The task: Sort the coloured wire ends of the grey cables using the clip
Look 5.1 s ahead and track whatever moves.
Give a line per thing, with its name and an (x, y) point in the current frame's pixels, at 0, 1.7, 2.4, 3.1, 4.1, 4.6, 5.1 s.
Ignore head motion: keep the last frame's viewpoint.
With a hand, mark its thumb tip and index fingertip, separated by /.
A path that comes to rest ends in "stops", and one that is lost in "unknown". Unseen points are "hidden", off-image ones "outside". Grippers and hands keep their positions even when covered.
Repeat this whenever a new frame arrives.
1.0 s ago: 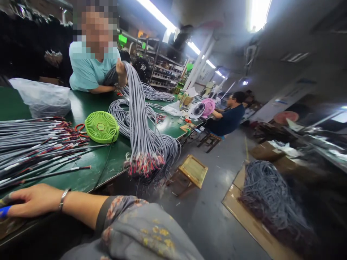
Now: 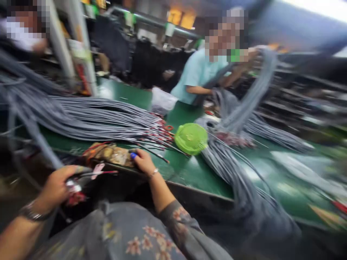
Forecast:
bunch of grey cables with coloured wire ends: (51, 157) (28, 191) outside outside outside outside outside
right hand: (130, 155)/(126, 154) (32, 155)/(26, 158) (28, 165)/(29, 160) outside (7, 218)/outside (16, 208)/(15, 204) (20, 203)/(40, 204)

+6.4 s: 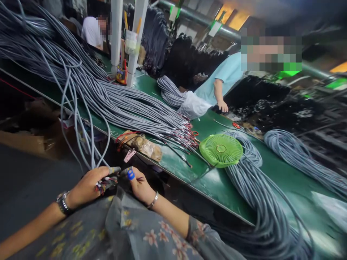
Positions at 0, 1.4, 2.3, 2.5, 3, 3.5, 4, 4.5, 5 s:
bunch of grey cables with coloured wire ends: (91, 157) (105, 161) (95, 153) (94, 149) (95, 152) (94, 157) (93, 157) (92, 153) (95, 154)
left hand: (111, 180)/(116, 176) (134, 177)/(131, 180) (117, 169)/(114, 176) (117, 165)/(112, 170) (120, 166)/(114, 169) (118, 175)/(115, 177) (116, 180)/(114, 184) (117, 167)/(112, 173) (117, 171)/(115, 178)
right hand: (128, 172)/(124, 179) (139, 173)/(137, 172) (118, 171)/(123, 173) (118, 179)/(118, 179) (123, 191)/(124, 194) (115, 175)/(119, 174) (117, 171)/(122, 172) (117, 171)/(122, 173) (116, 166)/(120, 167)

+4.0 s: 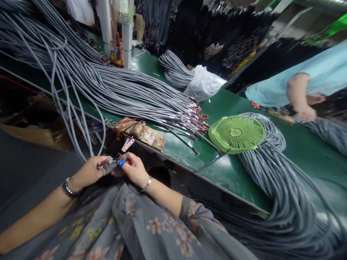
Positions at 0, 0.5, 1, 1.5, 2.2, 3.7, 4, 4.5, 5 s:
bunch of grey cables with coloured wire ends: (87, 148) (83, 144) (88, 145) (89, 146) (95, 140) (94, 140) (95, 139) (89, 143) (92, 143)
left hand: (114, 170)/(112, 174) (113, 158)/(108, 163) (113, 162)/(112, 168) (115, 164)/(110, 172) (124, 159)/(117, 168) (123, 160)/(114, 169) (125, 160)/(114, 169) (114, 163)/(108, 175) (117, 163)/(114, 172)
right hand: (113, 162)/(120, 162) (112, 161)/(119, 163) (111, 157)/(118, 157) (110, 157)/(116, 157) (133, 135)/(125, 144) (132, 133)/(123, 141) (129, 134)/(124, 141) (129, 143)/(121, 152) (118, 158)/(121, 159)

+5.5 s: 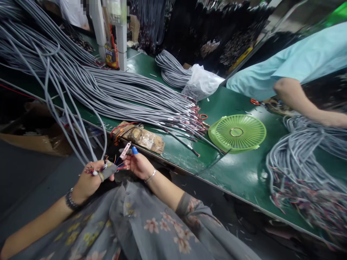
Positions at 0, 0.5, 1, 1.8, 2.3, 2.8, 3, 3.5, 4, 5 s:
right hand: (127, 145)/(122, 155) (127, 139)/(119, 149) (131, 138)/(122, 149) (127, 139)/(117, 147) (128, 138)/(119, 147) (126, 143)/(120, 149) (130, 144)/(123, 150) (128, 140)/(120, 148) (129, 141)/(120, 149) (129, 145)/(121, 155)

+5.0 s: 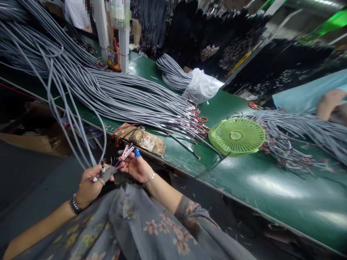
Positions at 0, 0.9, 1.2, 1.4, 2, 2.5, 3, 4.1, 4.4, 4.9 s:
left hand: (112, 170)/(111, 179) (116, 169)/(114, 180) (120, 167)/(118, 177) (122, 167)/(118, 178) (116, 167)/(114, 177) (119, 163)/(116, 174) (113, 170)/(112, 179) (118, 177)/(116, 183) (113, 170)/(113, 178) (117, 174)/(116, 181)
right hand: (130, 146)/(122, 156) (130, 145)/(123, 155) (127, 143)/(121, 151) (127, 142)/(122, 151) (128, 144)/(123, 152) (128, 143)/(124, 149) (127, 149)/(120, 162) (113, 170)/(118, 167) (113, 165)/(119, 166) (116, 163)/(121, 167)

